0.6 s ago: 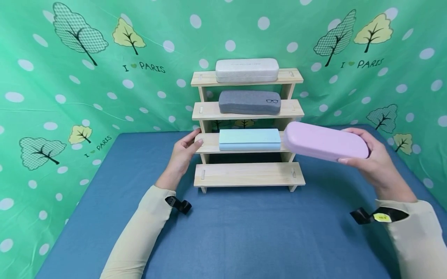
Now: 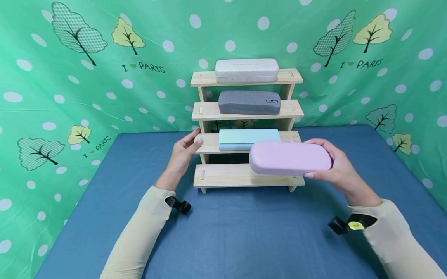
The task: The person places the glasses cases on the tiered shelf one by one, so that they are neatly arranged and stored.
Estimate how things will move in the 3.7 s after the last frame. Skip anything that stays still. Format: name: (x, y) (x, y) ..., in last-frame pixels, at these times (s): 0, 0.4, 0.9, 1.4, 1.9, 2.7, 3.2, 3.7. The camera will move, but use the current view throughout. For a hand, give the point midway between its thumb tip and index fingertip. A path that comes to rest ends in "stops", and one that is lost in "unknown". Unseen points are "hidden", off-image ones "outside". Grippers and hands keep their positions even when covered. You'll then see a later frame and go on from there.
lilac glasses case: (290, 158) (277, 164) (260, 171) (252, 171) stops
right hand: (305, 158) (291, 163) (272, 169) (264, 171) (260, 170) stops

